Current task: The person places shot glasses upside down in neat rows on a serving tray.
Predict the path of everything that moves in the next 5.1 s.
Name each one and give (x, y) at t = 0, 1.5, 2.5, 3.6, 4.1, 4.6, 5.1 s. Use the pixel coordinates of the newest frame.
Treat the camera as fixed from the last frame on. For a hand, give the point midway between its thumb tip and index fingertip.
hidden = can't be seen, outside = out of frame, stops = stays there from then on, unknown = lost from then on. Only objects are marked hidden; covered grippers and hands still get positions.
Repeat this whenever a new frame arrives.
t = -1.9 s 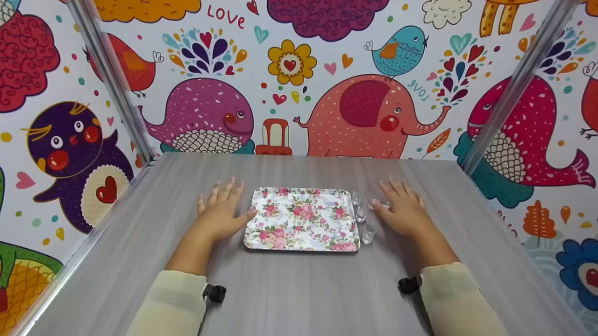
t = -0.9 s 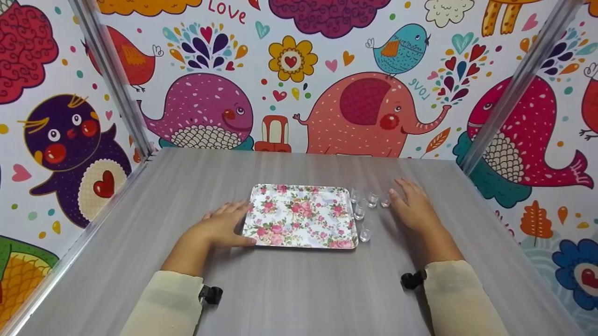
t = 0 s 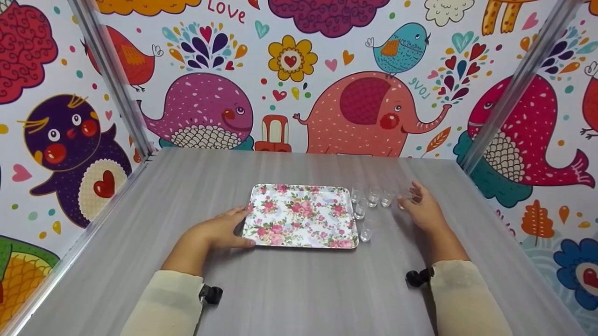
clear shot glass: (404, 201) (407, 192) (339, 175) (276, 216) (269, 227) stops
right hand: (404, 193) (403, 194) (334, 185) (270, 220) (267, 232) (276, 219) (320, 187)

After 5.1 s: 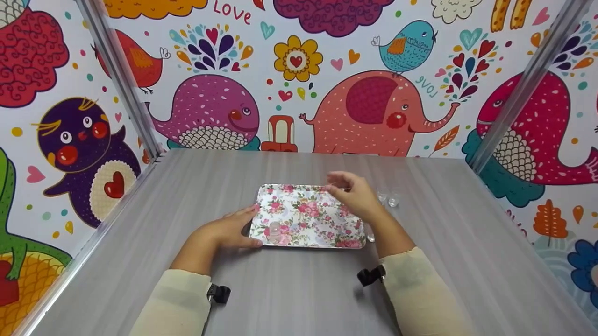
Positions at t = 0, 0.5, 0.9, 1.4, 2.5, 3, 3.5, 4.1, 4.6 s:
clear shot glass: (393, 199) (393, 199) (393, 199) (393, 199) (394, 197) (393, 185) (364, 180) (316, 191) (300, 197)
right hand: (326, 186) (378, 180) (401, 181) (395, 196) (394, 201) (392, 187) (359, 188) (311, 200) (296, 204)

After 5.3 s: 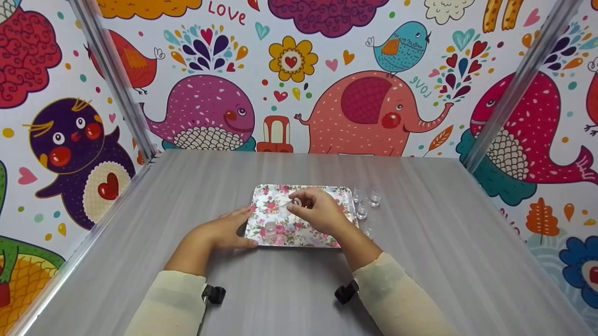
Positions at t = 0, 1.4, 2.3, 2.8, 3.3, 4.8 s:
clear shot glass: (293, 204) (282, 231) stops
clear shot glass: (375, 199) (375, 199) (375, 199) (375, 199) (376, 196) (377, 185)
right hand: (287, 208) (308, 201) (381, 179) (377, 191) (374, 201) (375, 191)

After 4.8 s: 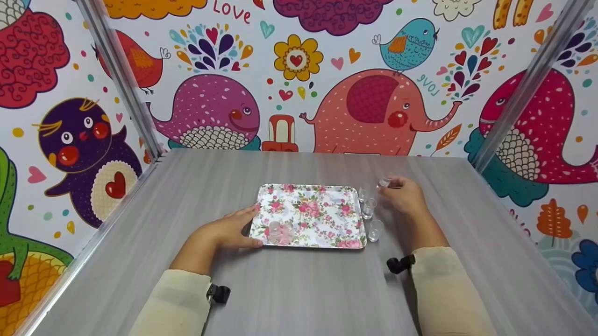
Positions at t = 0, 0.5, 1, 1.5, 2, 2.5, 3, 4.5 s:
clear shot glass: (383, 185) (369, 178) (342, 180) (328, 186) (315, 194) (313, 200) (307, 204) (300, 230)
right hand: (380, 191) (365, 185) (338, 192) (324, 201) (315, 203) (311, 205) (308, 209) (320, 220)

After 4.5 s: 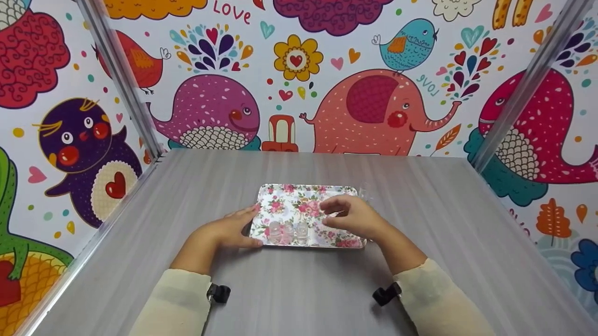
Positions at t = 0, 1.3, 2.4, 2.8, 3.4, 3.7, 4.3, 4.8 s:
clear shot glass: hidden (375, 230) (374, 219) (365, 209) (333, 197) (326, 198) stops
right hand: (320, 220) (370, 233) (371, 229) (360, 220) (329, 210) (322, 209) (321, 206) (322, 203)

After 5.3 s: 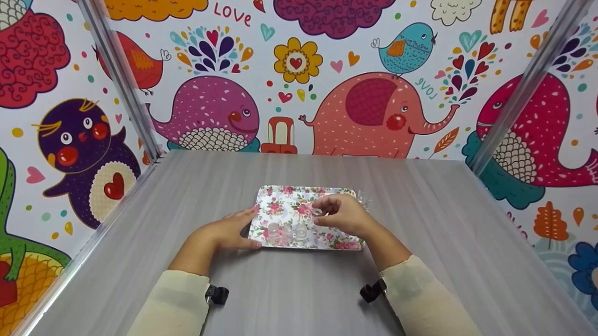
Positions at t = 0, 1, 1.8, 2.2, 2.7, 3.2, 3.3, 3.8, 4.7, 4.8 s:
clear shot glass: (318, 213) (315, 228) stops
clear shot glass: (366, 212) (366, 212) (366, 212) (366, 212) (368, 211) (368, 211) (367, 211) (366, 210) (349, 207) (347, 207)
right hand: (313, 220) (314, 229) (358, 200) (369, 199) (368, 213) (365, 218) (365, 219) (365, 217) (346, 219) (343, 219)

